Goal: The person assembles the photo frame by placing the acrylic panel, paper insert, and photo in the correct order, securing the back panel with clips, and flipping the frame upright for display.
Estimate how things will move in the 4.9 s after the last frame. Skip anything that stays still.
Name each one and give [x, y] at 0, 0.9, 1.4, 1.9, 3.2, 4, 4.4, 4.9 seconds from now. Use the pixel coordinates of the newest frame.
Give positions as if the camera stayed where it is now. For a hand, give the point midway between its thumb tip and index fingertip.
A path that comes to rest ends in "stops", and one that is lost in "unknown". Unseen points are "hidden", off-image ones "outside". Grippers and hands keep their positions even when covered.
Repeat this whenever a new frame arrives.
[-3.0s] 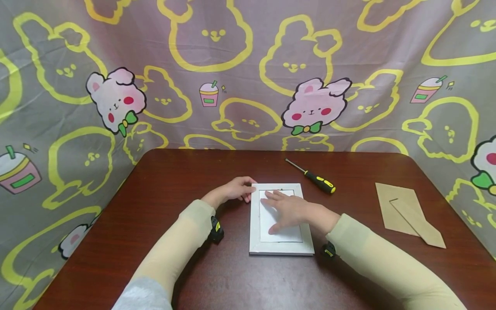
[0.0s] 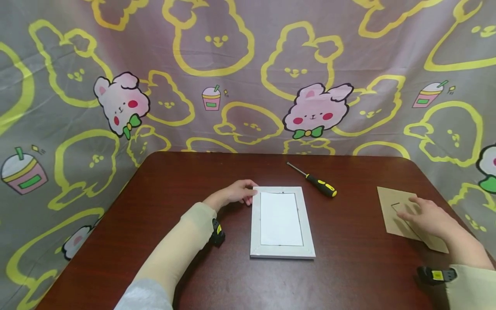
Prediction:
brown back panel with stand: [404, 214] [404, 213] [404, 213] [403, 213] hidden [371, 175] [350, 173] [323, 177]
right hand: [406, 206] [406, 211] [407, 215] [404, 216] unknown

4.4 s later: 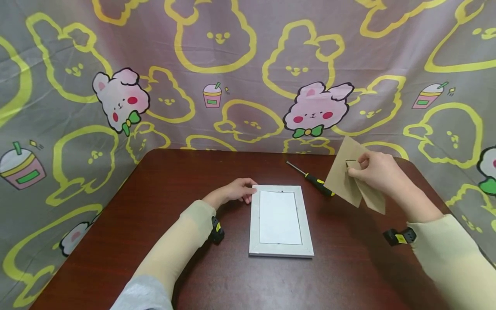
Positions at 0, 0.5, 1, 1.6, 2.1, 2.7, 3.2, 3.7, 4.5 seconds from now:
brown back panel with stand: [350, 171] [324, 176] [304, 185] [285, 197] [281, 206] [280, 213] stops
right hand: [355, 167] [327, 172] [304, 181] [284, 193] [278, 204] [278, 210] [277, 213] stops

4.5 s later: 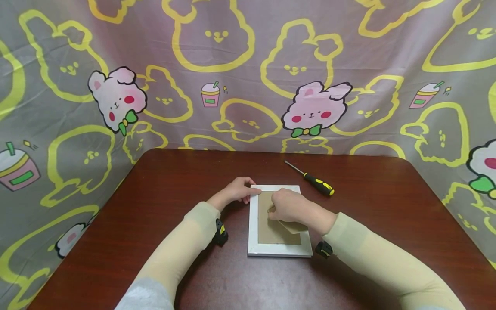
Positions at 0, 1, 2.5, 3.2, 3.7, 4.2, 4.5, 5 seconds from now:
right hand: [274, 214] [274, 214] [296, 187] [292, 188] [291, 189] [290, 188] [290, 188] [305, 176]

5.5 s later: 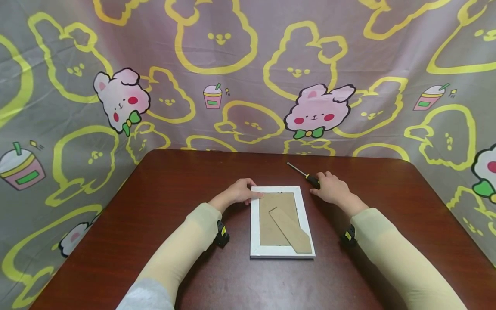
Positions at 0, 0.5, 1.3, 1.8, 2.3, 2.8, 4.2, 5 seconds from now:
black and yellow screwdriver: [313, 180] [314, 181] [314, 180] [314, 180] [315, 176] [319, 173] [323, 170] [323, 182]
right hand: [315, 183] [315, 185] [317, 184] [317, 183] [319, 180] [321, 175] [320, 169] [321, 183]

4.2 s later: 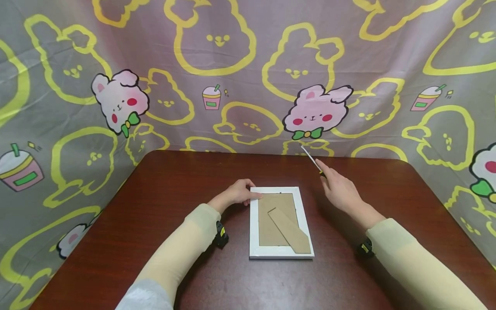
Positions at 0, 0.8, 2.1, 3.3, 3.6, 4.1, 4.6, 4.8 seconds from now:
black and yellow screwdriver: [322, 171] [324, 182] [336, 217] [332, 227] stops
right hand: [319, 170] [320, 184] [327, 215] [323, 225] stops

